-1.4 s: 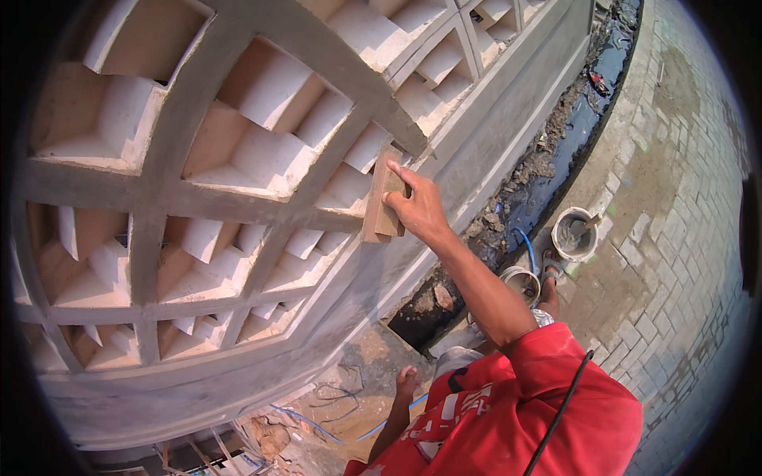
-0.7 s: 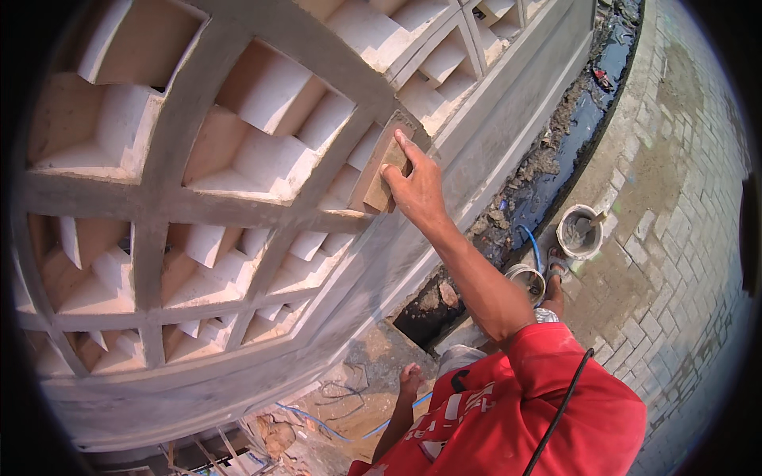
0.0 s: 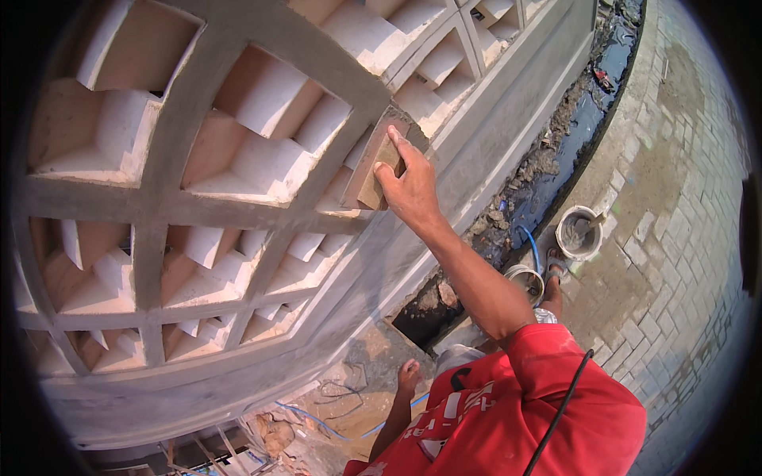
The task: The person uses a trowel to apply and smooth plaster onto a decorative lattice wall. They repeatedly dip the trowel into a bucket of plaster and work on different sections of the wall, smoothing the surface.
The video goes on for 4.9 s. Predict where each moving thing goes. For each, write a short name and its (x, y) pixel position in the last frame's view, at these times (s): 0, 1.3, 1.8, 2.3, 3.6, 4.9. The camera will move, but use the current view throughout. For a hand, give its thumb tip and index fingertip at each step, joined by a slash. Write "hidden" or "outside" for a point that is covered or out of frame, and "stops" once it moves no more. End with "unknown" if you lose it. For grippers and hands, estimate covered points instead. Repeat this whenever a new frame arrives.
plastering trowel with wooden handle: (381, 161) (457, 156) (449, 139) (431, 169) (376, 158) (371, 190)
right hand: (389, 170)/(396, 135) (470, 150)/(445, 135) (464, 133)/(433, 117) (440, 175)/(432, 137) (389, 164)/(396, 132) (384, 182)/(384, 148)

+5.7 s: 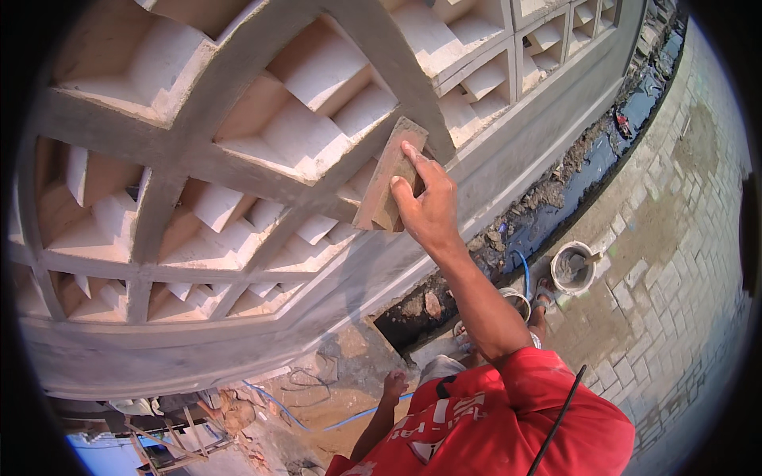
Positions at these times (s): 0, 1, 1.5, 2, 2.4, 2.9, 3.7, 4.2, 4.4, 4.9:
plastering trowel with wooden handle: (389, 176) (399, 135) (451, 168) (366, 174) (382, 165) (375, 192) (361, 158) (421, 70) (427, 87) (435, 79)
left hand: (402, 372)/(404, 372) (405, 367)/(404, 366) (406, 363)/(405, 361) (406, 370)/(406, 370) (401, 365)/(402, 364) (402, 366)/(403, 365) (404, 361)/(403, 359) (414, 361)/(414, 360) (421, 361)/(419, 359) (435, 371)/(435, 369)
right hand: (403, 175)/(412, 140) (415, 144)/(424, 114) (468, 166)/(459, 128) (381, 176)/(394, 140) (404, 161)/(413, 131) (395, 179)/(402, 145) (379, 155)/(387, 116) (437, 88)/(418, 39) (441, 104)/(418, 65) (449, 98)/(417, 65)

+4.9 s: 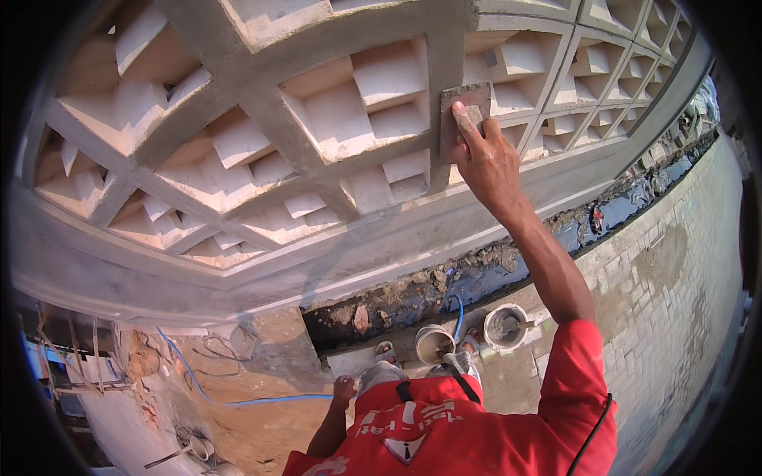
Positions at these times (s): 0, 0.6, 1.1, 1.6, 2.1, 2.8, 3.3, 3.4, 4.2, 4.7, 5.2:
plastering trowel with wooden handle: (463, 123) (449, 153) (454, 143) (464, 234) (458, 207) (484, 137) (457, 192) (453, 182) (496, 212) (458, 213) (464, 198)
left hand: (352, 378)/(352, 376) (370, 377)/(370, 376) (367, 376)/(366, 375) (368, 381)/(368, 380) (365, 374)/(366, 371) (370, 371)/(370, 371) (373, 379)/(374, 377) (373, 380)/(374, 378) (371, 379)/(371, 376) (388, 394)/(386, 392) (387, 395)/(386, 392)
right hand: (466, 142)/(456, 105) (451, 171)/(444, 137) (456, 170)/(451, 134) (472, 230)/(465, 206) (469, 207)/(458, 202) (489, 148)/(470, 141) (464, 194)/(452, 188) (460, 188)/(446, 182) (509, 202)/(494, 190) (471, 204)/(455, 190) (475, 188)/(456, 172)

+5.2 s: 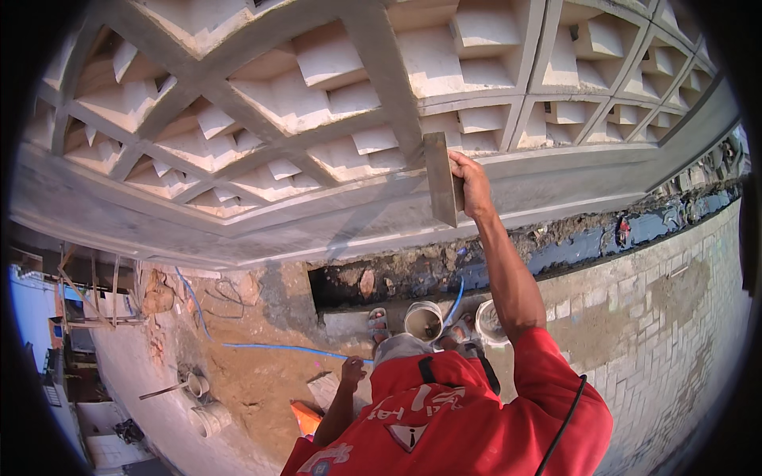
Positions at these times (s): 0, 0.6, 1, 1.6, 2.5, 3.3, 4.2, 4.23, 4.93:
plastering trowel with wooden handle: (443, 180) (442, 165) (448, 170) (419, 180) (400, 152) (396, 153) (390, 156) (382, 162) (395, 162)
left hand: (360, 361)/(360, 358) (360, 359)/(359, 357) (358, 360)/(357, 356) (340, 350)/(340, 346) (324, 346)/(323, 342) (316, 341)/(317, 339) stops
right hand: (455, 170)/(440, 152) (459, 157)/(440, 135) (465, 164)/(450, 152) (426, 182)/(433, 153) (401, 165)/(421, 139) (395, 165)/(419, 139) (390, 168)/(411, 148) (384, 173)/(404, 152) (399, 168)/(422, 151)

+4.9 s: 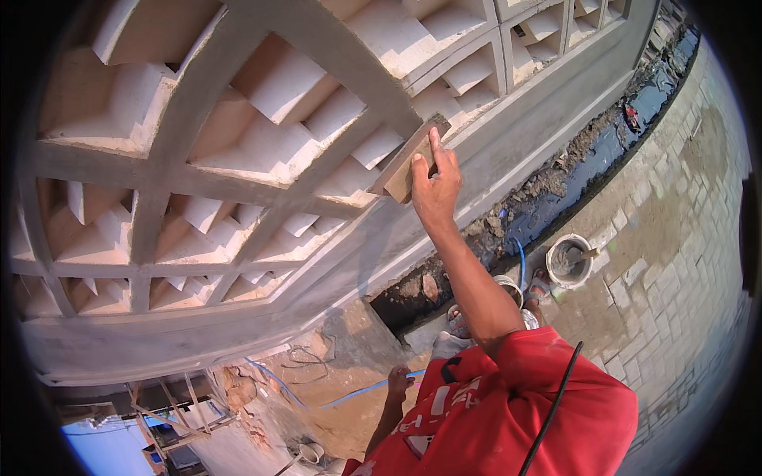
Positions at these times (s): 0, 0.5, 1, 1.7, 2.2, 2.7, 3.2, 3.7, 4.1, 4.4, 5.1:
plastering trowel with wooden handle: (408, 159) (403, 153) (401, 176) (395, 142) (394, 151) (367, 179) (354, 193) (308, 210) (320, 181) (316, 219) (355, 195)
left hand: (406, 369)/(406, 366) (408, 369)/(406, 366) (411, 367)/(410, 364) (413, 366)/(413, 363) (415, 366)/(415, 363) (413, 365)/(413, 362) (407, 363)/(407, 360) (398, 366)/(399, 363) (381, 362)/(382, 360) (379, 366)/(381, 364) (382, 353)/(383, 351)
right hand: (415, 163)/(428, 134) (408, 162)/(417, 132) (410, 174)/(416, 145) (407, 151)/(410, 118) (403, 157)/(404, 125) (382, 171)/(384, 137) (371, 186)/(379, 151) (316, 213)/(325, 180) (329, 184)/(342, 151) (321, 215)/(333, 183) (357, 189)/(361, 155)

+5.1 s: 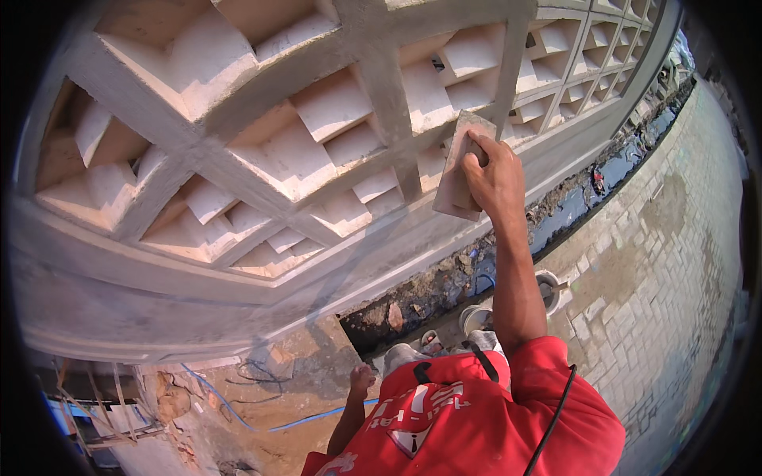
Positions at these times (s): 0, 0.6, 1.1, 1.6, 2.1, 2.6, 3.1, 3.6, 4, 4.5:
plastering trowel with wooden handle: (464, 165) (435, 182) (454, 167) (444, 154) (446, 158) (460, 170) (445, 167) (385, 197) (462, 187) (443, 150)
left hand: (368, 368)/(369, 366) (370, 380)/(369, 376) (367, 373)/(366, 370) (371, 382)/(371, 378) (369, 375)/(369, 373) (368, 377)/(369, 375) (367, 376)/(367, 373) (359, 379)/(359, 375) (369, 382)/(369, 380) (365, 384)/(365, 383)
right hand: (474, 158)/(476, 136) (442, 174)/(442, 150) (459, 170)/(459, 143) (448, 157)/(443, 132) (448, 161)/(442, 137) (464, 174)/(457, 149) (452, 171)/(448, 143) (393, 198)/(401, 171) (475, 179)/(461, 146) (453, 137)/(430, 115)

